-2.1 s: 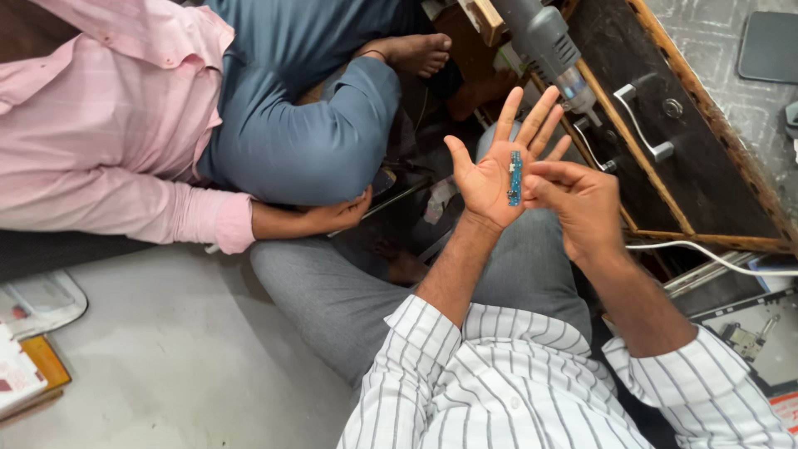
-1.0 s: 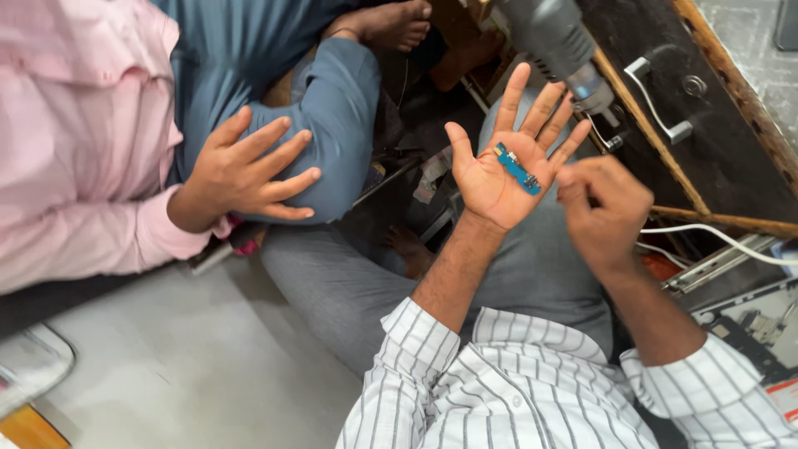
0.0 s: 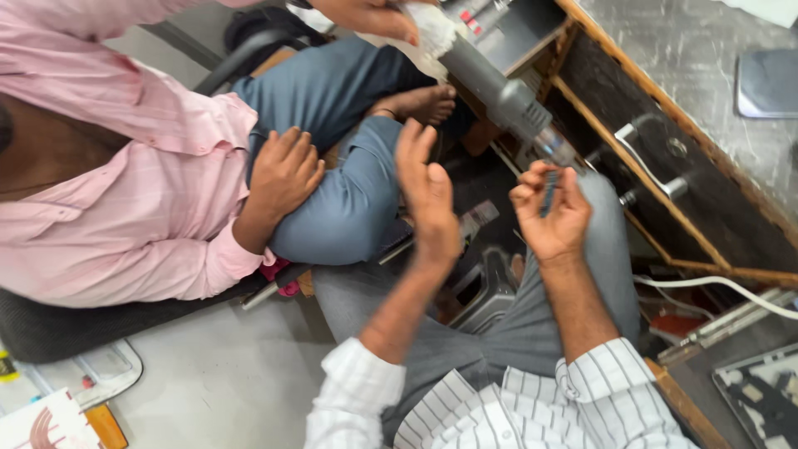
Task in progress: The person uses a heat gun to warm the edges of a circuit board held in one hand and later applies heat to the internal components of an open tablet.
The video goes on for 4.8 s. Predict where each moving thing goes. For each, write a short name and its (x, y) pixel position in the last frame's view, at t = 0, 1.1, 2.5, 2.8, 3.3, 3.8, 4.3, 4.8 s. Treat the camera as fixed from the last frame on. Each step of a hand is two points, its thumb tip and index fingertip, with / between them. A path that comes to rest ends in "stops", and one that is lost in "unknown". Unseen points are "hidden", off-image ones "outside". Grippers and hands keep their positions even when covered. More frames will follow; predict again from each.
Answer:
small blue circuit board: (549, 193) (582, 165) (558, 142) (557, 142) (548, 153) (545, 150) (548, 151) (564, 144)
grey heat gun: (504, 97) (458, 93) (445, 133) (435, 127) (438, 132) (435, 139) (438, 160) (441, 160)
left hand: (442, 168)/(427, 132) (377, 80)/(362, 69) (426, 160)/(397, 120) (414, 152)/(382, 117) (418, 155)/(384, 127) (418, 167)/(382, 139) (418, 188)/(383, 161) (427, 184)/(388, 160)
right hand: (575, 167)/(557, 164) (654, 154)/(591, 108) (632, 122)/(557, 93) (632, 127)/(558, 96) (635, 146)/(563, 95) (640, 136)/(557, 96) (653, 147)/(579, 91) (669, 152)/(598, 88)

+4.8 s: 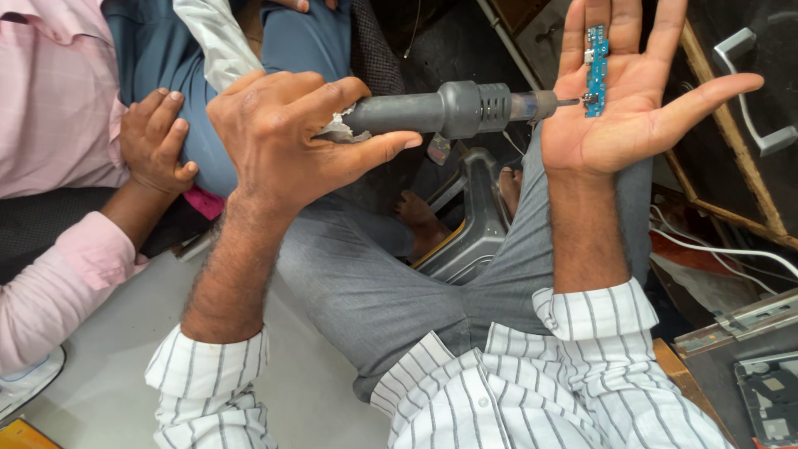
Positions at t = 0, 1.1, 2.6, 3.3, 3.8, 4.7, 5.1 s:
small blue circuit board: (596, 71) (587, 77) (576, 82) stops
grey heat gun: (436, 111) (420, 92) (441, 117) (454, 135) (465, 132) (468, 138) (460, 127)
left hand: (411, 137)/(353, 98) (393, 123)/(336, 86) (429, 149)/(349, 97) (445, 152)/(374, 112) (455, 147)/(386, 111) (463, 144)/(394, 113) (454, 137)/(386, 107)
right hand: (746, 97)/outside (727, 68)/outside (723, 79)/outside (722, 72)/outside (718, 77)/outside stops

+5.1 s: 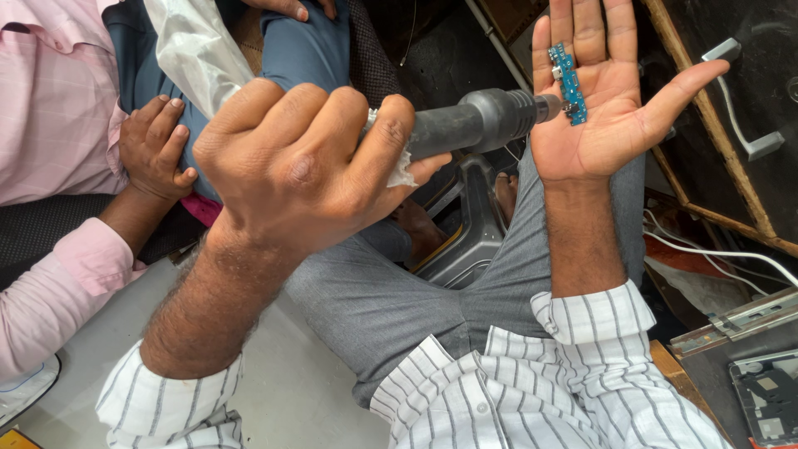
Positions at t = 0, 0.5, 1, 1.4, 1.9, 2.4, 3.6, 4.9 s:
small blue circuit board: (569, 84) (570, 84) (571, 84) (571, 84) (571, 85) (572, 87) (574, 87) (544, 95)
grey heat gun: (459, 123) (453, 114) (449, 109) (449, 108) (444, 99) (437, 93) (447, 110) (454, 112)
left hand: (452, 134)/(384, 101) (452, 138)/(375, 88) (438, 130)/(372, 78) (438, 128)/(368, 78) (432, 129)/(358, 73) (425, 128)/(352, 67) (437, 136)/(358, 85) (432, 137)/(362, 96)
right hand: (718, 82)/outside (718, 81)/outside (719, 81)/outside (720, 82)/outside (722, 80)/outside (730, 79)/outside (720, 73)/outside (564, 53)/(549, 77)

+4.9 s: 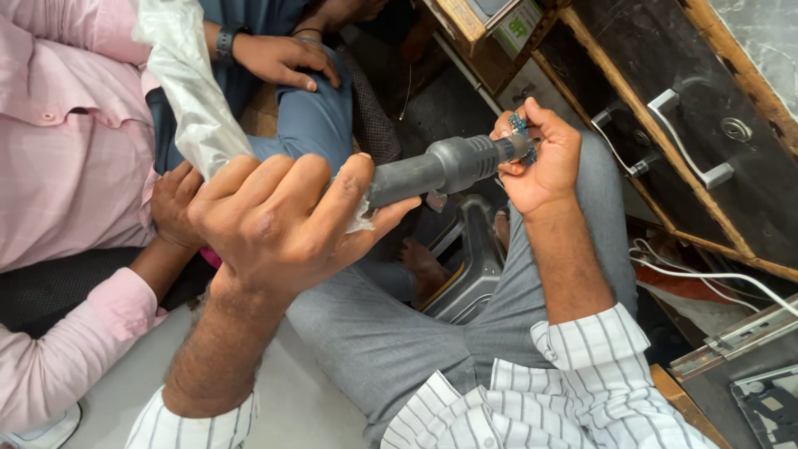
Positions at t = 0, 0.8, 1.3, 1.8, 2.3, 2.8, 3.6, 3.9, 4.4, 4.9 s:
small blue circuit board: (524, 137) (525, 131) (543, 153) (517, 136) (514, 128) (510, 143) (508, 140) stops
grey heat gun: (429, 170) (423, 161) (385, 151) (387, 152) (396, 164) (401, 169) (391, 155) (399, 166) (408, 167) (390, 195)
left hand: (412, 191)/(349, 163) (411, 183)/(352, 156) (368, 181)/(305, 152) (375, 182)/(310, 157) (382, 189)/(320, 166) (387, 189)/(329, 164) (386, 182)/(326, 149) (394, 186)/(335, 163) (397, 190)/(340, 167) (371, 224)/(318, 191)
right hand: (537, 100)/(525, 122) (565, 84)/(531, 116) (558, 94)/(536, 146) (542, 91)/(495, 134) (542, 94)/(494, 89) (564, 84)/(488, 77) (602, 90)/(495, 85) (608, 87)/(498, 84) (614, 89)/(499, 83) (618, 94)/(508, 81)

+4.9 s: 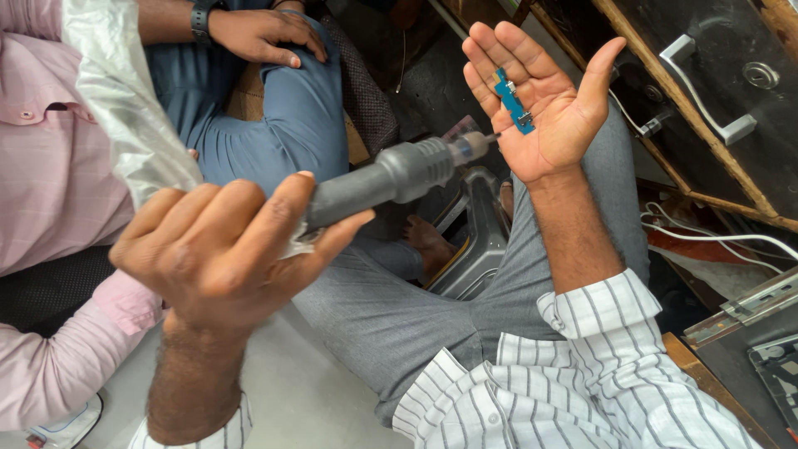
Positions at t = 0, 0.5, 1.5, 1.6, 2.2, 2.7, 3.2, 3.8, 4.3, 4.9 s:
small blue circuit board: (514, 102) (518, 98) (523, 96) (523, 96) (525, 95) (526, 94) stops
grey heat gun: (379, 178) (378, 194) (380, 179) (373, 173) (377, 171) (374, 139) (385, 147) (405, 175) (432, 162) (414, 153)
left hand: (360, 211)/(300, 180) (358, 225)/(304, 189) (367, 207)/(306, 176) (356, 204)/(297, 174) (360, 203)/(299, 172) (358, 178)/(291, 154) (373, 173)/(307, 153) (394, 196)/(339, 173) (421, 185)/(366, 161) (406, 175)/(349, 156)
right hand: (630, 45)/(505, 40) (636, 46)/(514, 34) (639, 47)/(519, 34) (642, 48)/(520, 32) (643, 47)/(521, 24) (645, 47)/(522, 24) (648, 44)/(522, 28) (647, 41)/(520, 19) stops

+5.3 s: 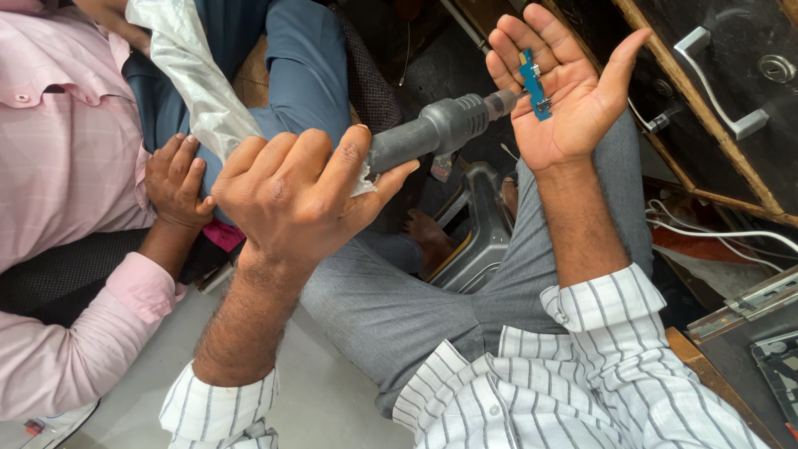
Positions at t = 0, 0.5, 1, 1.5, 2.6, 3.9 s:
grey heat gun: (423, 135) (413, 122) (411, 114) (416, 146) (404, 148) (427, 121)
left hand: (412, 155)/(355, 135) (407, 146)/(342, 127) (404, 140)/(340, 119) (403, 170)/(343, 143) (390, 168)/(337, 149) (419, 147)/(357, 127)

